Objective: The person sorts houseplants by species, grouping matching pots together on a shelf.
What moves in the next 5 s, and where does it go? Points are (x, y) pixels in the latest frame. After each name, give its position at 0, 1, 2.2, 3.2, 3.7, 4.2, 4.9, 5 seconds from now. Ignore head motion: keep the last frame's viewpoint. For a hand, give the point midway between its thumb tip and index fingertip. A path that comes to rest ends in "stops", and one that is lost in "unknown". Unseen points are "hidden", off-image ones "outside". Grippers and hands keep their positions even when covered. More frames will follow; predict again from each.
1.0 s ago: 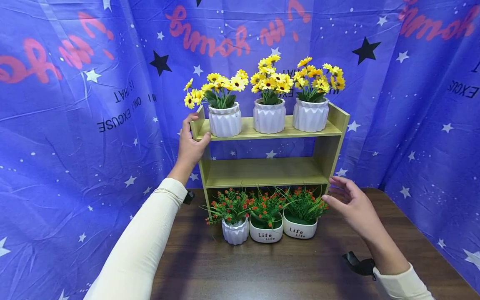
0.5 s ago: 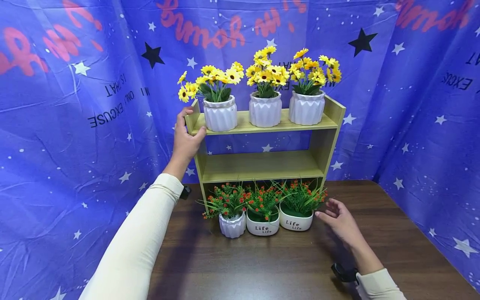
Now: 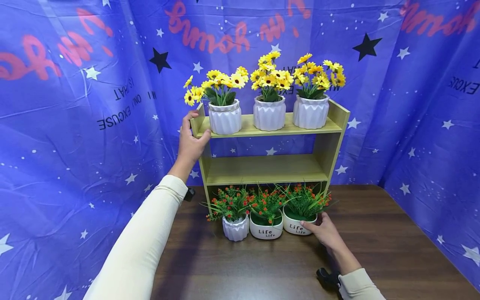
orange-flowered plant in white oval Life pot: (300, 217) (318, 201) (297, 160) stops
orange-flowered plant in white oval Life pot: (266, 219) (266, 219) (266, 219) (266, 219) (266, 219) (266, 219) (276, 195) (273, 184)
right hand: (309, 218) (327, 201) (304, 158) (309, 190) (276, 221) (273, 220) (285, 195) (282, 185)

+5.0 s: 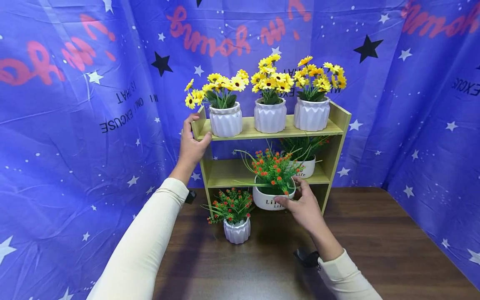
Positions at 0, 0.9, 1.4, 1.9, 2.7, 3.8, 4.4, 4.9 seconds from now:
orange-flowered plant in white oval Life pot: (274, 187) (256, 163) (263, 162) stops
orange-flowered plant in white ribbed pot: (236, 221) (236, 221) (236, 221) (236, 221) (235, 221) (232, 177) (229, 169) (226, 165)
right hand: (283, 188) (263, 157) (269, 158) (274, 173) (236, 225) (237, 180) (233, 171) (228, 165)

